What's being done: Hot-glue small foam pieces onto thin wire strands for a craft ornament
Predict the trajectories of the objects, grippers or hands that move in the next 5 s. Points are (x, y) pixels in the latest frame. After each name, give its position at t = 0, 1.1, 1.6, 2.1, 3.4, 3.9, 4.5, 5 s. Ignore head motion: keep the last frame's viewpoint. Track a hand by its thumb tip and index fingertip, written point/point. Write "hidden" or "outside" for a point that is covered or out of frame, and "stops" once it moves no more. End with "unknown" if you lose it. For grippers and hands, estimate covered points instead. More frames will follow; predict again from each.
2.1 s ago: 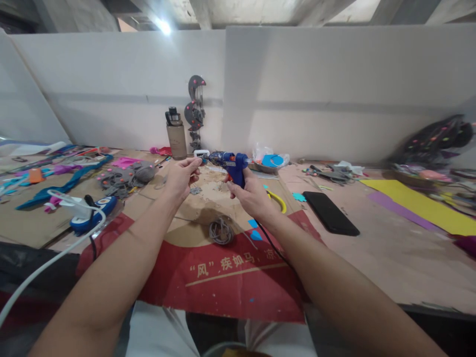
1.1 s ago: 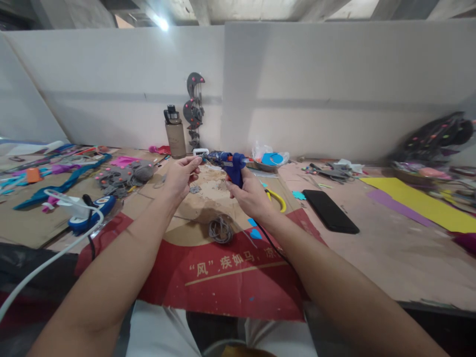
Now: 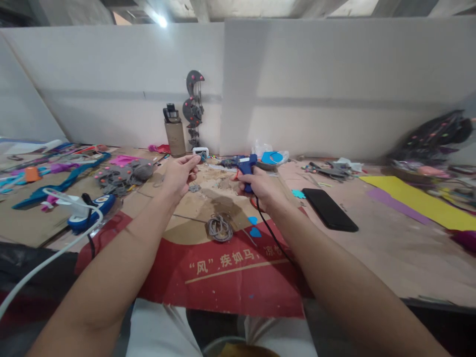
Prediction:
blue hot glue gun: (244, 165) (229, 189) stops
small gray-blue foam piece: (202, 157) (223, 171) (223, 174) (224, 174) (228, 179) (225, 181) stops
left hand: (201, 157)/(200, 159) (224, 169)/(221, 173) (224, 174)/(223, 175) (225, 174)/(222, 177) (229, 177)/(227, 182) (225, 183)/(225, 184) stops
right hand: (236, 179)/(240, 173) (230, 171)/(227, 173) (230, 172)/(230, 175) (228, 171)/(230, 175) (233, 177)/(234, 177) (229, 181)/(229, 183) (227, 180)/(226, 177) (227, 181)/(226, 173)

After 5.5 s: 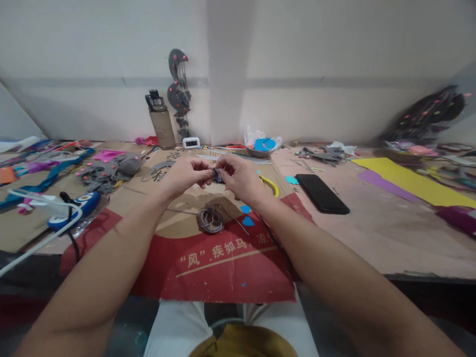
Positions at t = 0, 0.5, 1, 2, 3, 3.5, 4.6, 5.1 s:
blue hot glue gun: (218, 179) (218, 179) hidden hidden (229, 176) (229, 148) (222, 151) (222, 151)
small gray-blue foam piece: (216, 174) (211, 170) (214, 173) (212, 162) (196, 152) stops
left hand: (216, 174)/(215, 176) (212, 171)/(210, 172) (213, 173)/(213, 174) (211, 161)/(211, 164) (195, 152)/(193, 156) (191, 152)/(185, 157) (193, 152)/(186, 157) (194, 152)/(189, 157)
right hand: (219, 171)/(216, 172) (220, 162)/(215, 162) (219, 169)/(214, 170) (215, 165)/(216, 172) (231, 184)/(235, 182) (228, 167)/(224, 153) (221, 168)/(217, 153) (221, 168)/(219, 150)

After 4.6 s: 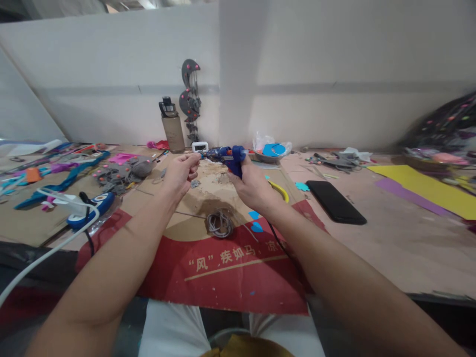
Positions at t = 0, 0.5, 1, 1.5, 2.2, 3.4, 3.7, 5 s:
blue hot glue gun: (232, 156) (233, 155) (233, 156) (233, 156) (239, 178) (235, 180) stops
small gray-blue foam piece: (202, 156) (203, 156) (203, 156) (202, 156) (207, 157) (224, 171) stops
left hand: (203, 156)/(197, 160) (205, 156)/(199, 160) (204, 156)/(198, 160) (202, 156)/(197, 160) (207, 157)/(204, 158) (224, 171)/(220, 173) (224, 171)/(221, 173) (223, 168)/(219, 169)
right hand: (230, 172)/(228, 157) (231, 172)/(229, 154) (232, 172)/(229, 158) (231, 173)/(229, 158) (236, 181)/(243, 183) (229, 172)/(226, 172) (229, 172)/(224, 166) (227, 169)/(231, 178)

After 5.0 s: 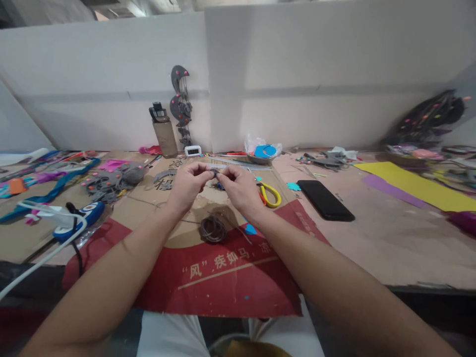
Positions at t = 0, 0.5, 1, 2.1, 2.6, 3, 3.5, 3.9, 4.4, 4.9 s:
small gray-blue foam piece: (216, 173) (217, 173) (219, 176) (217, 184) (214, 176) (218, 178) (216, 180) (216, 180) (215, 175) (213, 175)
left hand: (214, 173)/(211, 174) (217, 175)/(213, 175) (218, 177)/(219, 174) (220, 181)/(218, 184) (216, 173)/(212, 178) (218, 173)/(219, 177) (219, 179)/(220, 179) (218, 179)/(216, 182) (213, 175)/(214, 177) (214, 171)/(212, 173)
right hand: (219, 173)/(223, 183) (219, 175)/(223, 177) (222, 176)/(225, 180) (220, 182)/(223, 186) (217, 176)/(216, 171) (223, 173)/(222, 175) (220, 176)/(216, 178) (220, 176)/(219, 182) stops

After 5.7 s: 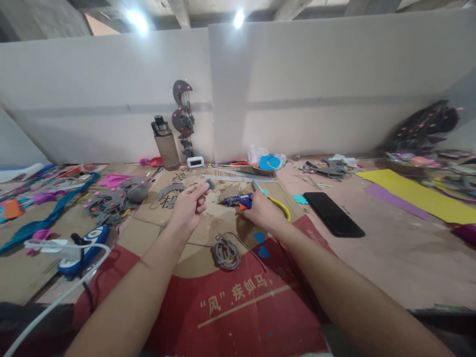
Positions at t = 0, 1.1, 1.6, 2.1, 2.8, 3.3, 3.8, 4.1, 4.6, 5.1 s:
blue hot glue gun: (240, 201) (251, 174) (247, 174) (236, 182) (232, 185) (233, 184) (233, 184) (241, 181) (240, 198) (244, 203)
small gray-blue foam piece: (210, 184) (203, 183) (202, 183) (204, 184) (204, 183) (204, 183) (204, 183) (201, 181) (216, 189) (228, 196)
left hand: (210, 185)/(206, 189) (204, 185)/(200, 188) (203, 185)/(200, 188) (205, 184)/(201, 188) (206, 184)/(202, 185) (206, 184)/(202, 186) (206, 184)/(202, 187) (202, 182)/(197, 186) (215, 189)/(214, 191) (232, 197)/(230, 194)
right hand: (243, 211)/(249, 203) (251, 186)/(254, 180) (243, 193)/(240, 176) (237, 198)/(232, 186) (236, 199)/(231, 188) (236, 199)/(231, 187) (235, 199)/(231, 188) (240, 196)/(238, 185) (243, 194)/(245, 188) (234, 196)/(228, 193)

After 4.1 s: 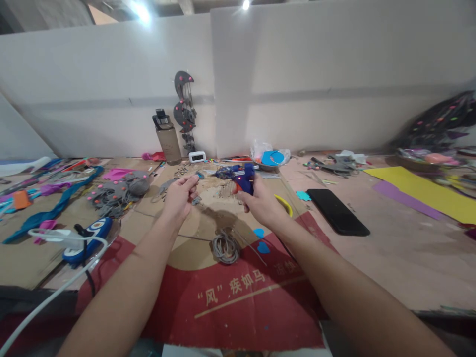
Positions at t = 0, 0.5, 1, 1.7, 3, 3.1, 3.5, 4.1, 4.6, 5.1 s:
blue hot glue gun: (241, 176) (240, 193) (243, 198) (243, 198) (243, 198) (243, 198) (243, 198) hidden hidden hidden
small gray-blue foam piece: (201, 176) (215, 184) (228, 191) (228, 192) (226, 190) (226, 190) (226, 192) (227, 191) stops
left hand: (201, 176)/(197, 180) (215, 184)/(213, 185) (231, 192)/(229, 189) (228, 195)/(232, 190) (229, 195)/(225, 192) (228, 194)/(224, 192) (226, 192)/(223, 192) (228, 191)/(225, 191) (228, 191)/(225, 192) (230, 193)/(231, 192)
right hand: (239, 191)/(238, 180) (243, 189)/(246, 184) (234, 191)/(227, 188) (235, 191)/(230, 192) (233, 194)/(226, 194) (232, 194)/(227, 194) (229, 195)/(231, 198) (232, 193)/(232, 196) (228, 194)/(235, 190) (234, 195)/(238, 195)

